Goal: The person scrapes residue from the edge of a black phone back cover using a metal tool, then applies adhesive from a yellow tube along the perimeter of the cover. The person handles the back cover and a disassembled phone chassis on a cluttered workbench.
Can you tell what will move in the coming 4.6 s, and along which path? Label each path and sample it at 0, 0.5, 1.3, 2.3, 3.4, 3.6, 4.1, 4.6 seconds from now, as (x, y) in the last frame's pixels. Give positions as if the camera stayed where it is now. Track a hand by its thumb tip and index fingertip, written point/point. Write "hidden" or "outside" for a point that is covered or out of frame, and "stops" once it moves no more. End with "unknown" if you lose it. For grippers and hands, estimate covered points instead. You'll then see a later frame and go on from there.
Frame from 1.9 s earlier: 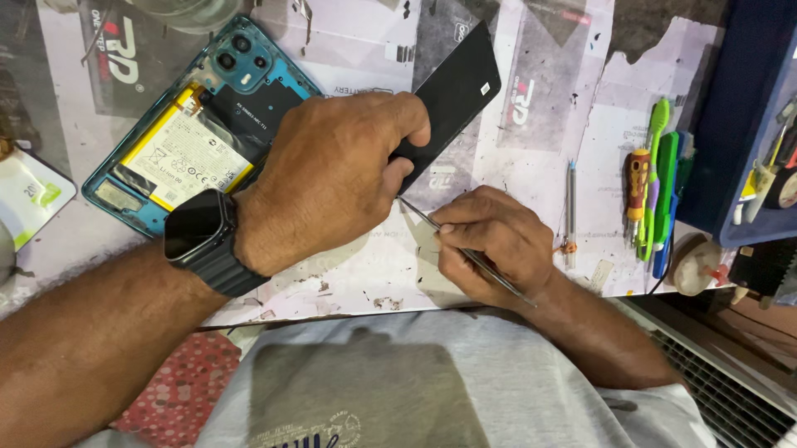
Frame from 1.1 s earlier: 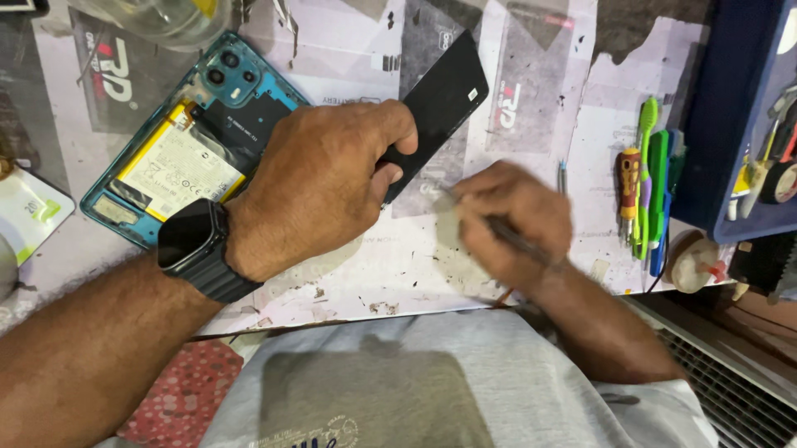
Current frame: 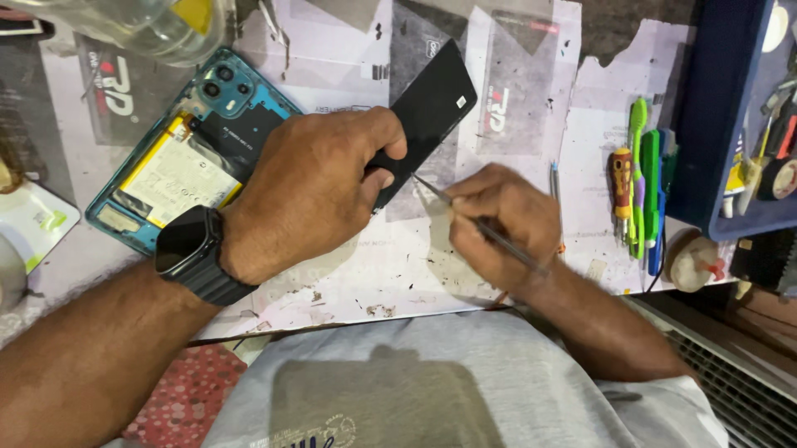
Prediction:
metal tweezers: (479, 224) (475, 246) (516, 207) (502, 206) (536, 164) (536, 163) (528, 184) (522, 187)
right hand: (453, 211)/(466, 203) (439, 227)/(456, 225) (474, 194)/(481, 187) (481, 199)/(489, 189) (508, 154)/(524, 150) (510, 150)/(524, 147) (492, 170)/(495, 170) (492, 170)/(501, 164)

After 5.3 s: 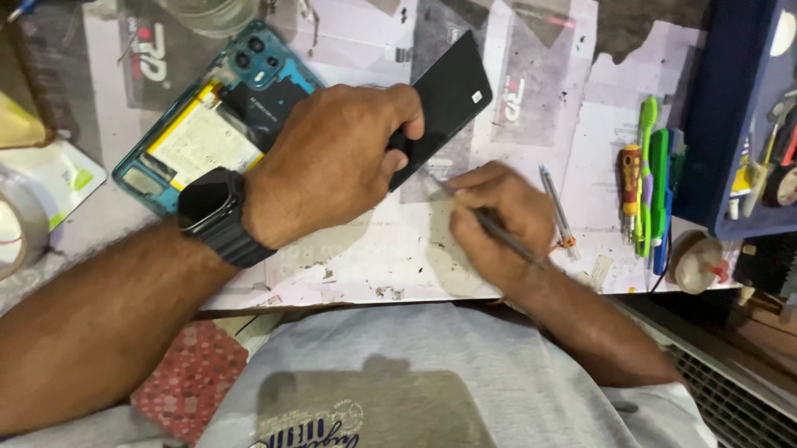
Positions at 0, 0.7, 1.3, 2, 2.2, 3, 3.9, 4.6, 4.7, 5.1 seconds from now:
phone back cover, black inside and teal outside: (433, 112) (435, 114) (434, 114) (434, 118) (436, 117) (435, 113) (434, 114) (439, 154) (432, 152) (428, 150)
metal tweezers: (483, 220) (503, 222) (483, 225) (536, 191) (541, 189) (570, 196) (505, 268) (590, 186) (609, 183) (571, 205)
left hand: (406, 158)/(408, 129) (402, 162)/(406, 131) (399, 162)/(404, 134) (399, 167)/(402, 137) (402, 166)/(404, 135) (402, 159)/(405, 134) (402, 158)/(408, 131) (416, 213)/(430, 163) (401, 195)/(445, 152) (401, 177)/(436, 159)
right hand: (455, 207)/(463, 199) (462, 198)/(466, 198) (454, 220)/(465, 212) (487, 183)/(498, 178) (490, 180)/(499, 171) (529, 166)/(538, 166) (501, 199)/(470, 151) (481, 184)/(480, 186) (515, 165)/(490, 177) (579, 213)/(522, 205)

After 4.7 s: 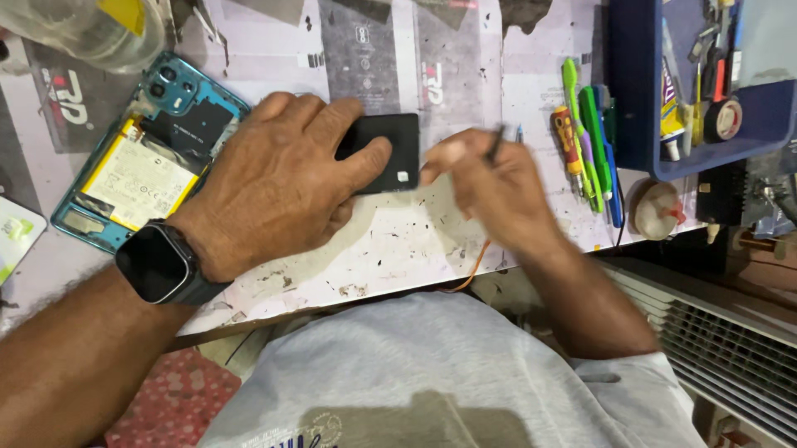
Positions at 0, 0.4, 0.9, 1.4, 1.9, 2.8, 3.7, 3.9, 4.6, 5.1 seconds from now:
phone back cover, black inside and teal outside: (367, 152) (364, 151) (363, 152) (364, 154) (364, 154) (303, 246) (363, 224) (370, 187) (395, 235) (365, 235)
metal tweezers: (494, 149) (492, 188) (473, 208) (468, 213) (484, 185) (563, 145) stops
left hand: (346, 197)/(378, 150) (342, 180)/(374, 157) (337, 182)/(371, 163) (337, 190)/(371, 166) (337, 193)/(372, 170) (305, 268)/(305, 234) (359, 253)/(361, 186) (377, 225)/(355, 164) (400, 245)/(385, 217) (380, 222)/(351, 193)
right hand: (453, 151)/(434, 167) (513, 186)/(468, 188) (442, 208)/(450, 195) (444, 205)/(448, 198) (449, 185)/(459, 176) (426, 281)/(413, 239) (434, 145)/(448, 79) (449, 167)/(442, 152) (485, 169)/(491, 160) (764, 116)/(763, 114)

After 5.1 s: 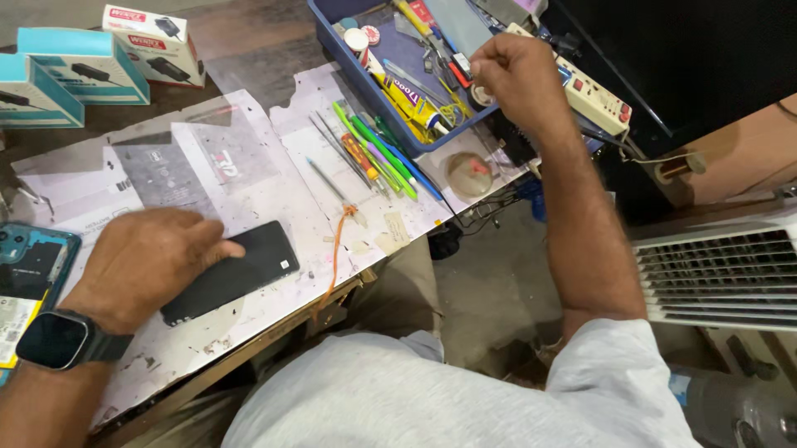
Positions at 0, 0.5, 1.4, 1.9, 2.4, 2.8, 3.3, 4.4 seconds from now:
phone back cover, black inside and teal outside: (232, 271) (237, 259) (242, 258) (242, 256) (251, 260) (245, 245) (223, 244) (238, 229)
yellow adhesive tube: (410, 103) (411, 97) (445, 56) (281, 166) (330, 170) (340, 182) (308, 199) (354, 174)
small white tube cap: (441, 128) (445, 124) (349, 182) (259, 237) (273, 204) (290, 218) (252, 245) (295, 193)
left hand: (237, 255)/(207, 244) (225, 261)/(216, 246) (209, 271)/(196, 260) (236, 259)/(201, 214) (232, 255)/(211, 228) (238, 281)/(201, 252) (243, 261)/(226, 250) (250, 270)/(200, 245)
right hand: (463, 62)/(465, 61) (410, 95)/(411, 66) (439, 73)/(457, 52) (263, 165)/(268, 142) (313, 174)/(306, 152) (331, 185)/(324, 166) (294, 206)/(288, 179) (334, 162)/(339, 131)

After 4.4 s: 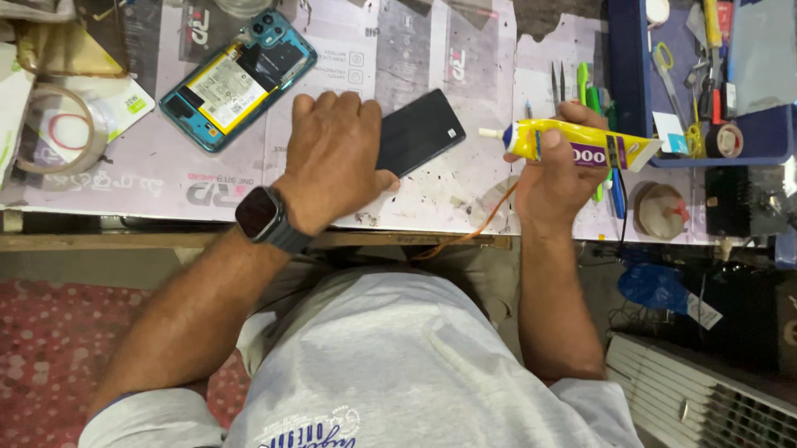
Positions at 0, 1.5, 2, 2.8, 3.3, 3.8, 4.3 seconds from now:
phone back cover, black inside and teal outside: (408, 139) (401, 104) (400, 108) (402, 116) (400, 115) (388, 123) (388, 124)
yellow adhesive tube: (575, 146) (492, 109) (489, 108) (492, 116) (490, 113) (479, 123) (480, 123)
small white tube cap: (489, 133) (453, 172) (451, 173) (453, 178) (453, 178) hidden hidden
left hand: (395, 183)/(370, 136) (339, 87)/(345, 72) (334, 80)/(348, 74) (324, 72)/(339, 76) (324, 73)/(337, 75) (352, 100)/(348, 82) (352, 97)/(350, 82)
right hand: (556, 123)/(574, 95) (427, 131)/(452, 93) (427, 135)/(444, 90) (432, 147)/(445, 102) (433, 149)/(441, 104) (418, 154)/(425, 109) (429, 159)/(435, 121)

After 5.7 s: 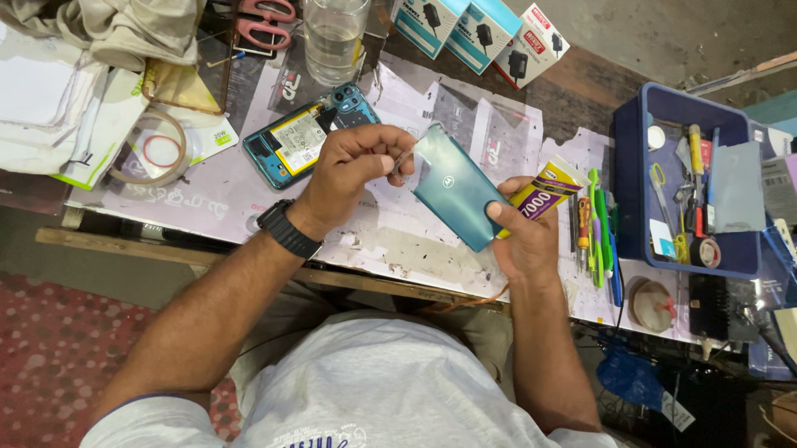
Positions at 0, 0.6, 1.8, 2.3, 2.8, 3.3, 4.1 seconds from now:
phone back cover, black inside and teal outside: (458, 188) (459, 184) (452, 188) (457, 201) (478, 195) stops
yellow adhesive tube: (537, 199) (541, 199) (540, 206) (630, 206) (559, 233) (561, 241) (644, 257)
small white tube cap: hidden hidden hidden hidden (479, 233) (487, 223) (510, 215)
left hand: (388, 163)/(410, 145) (397, 165)/(408, 148) (405, 165)/(412, 151) (405, 205)/(420, 208) (482, 251)/(479, 229) (489, 228)/(483, 223) (508, 224)/(503, 216)
right hand: (490, 204)/(508, 180) (500, 200)/(512, 180) (495, 201)/(511, 185) (624, 197)/(593, 187) (547, 226)/(551, 197) (544, 237)/(555, 211) (637, 244)/(643, 223)

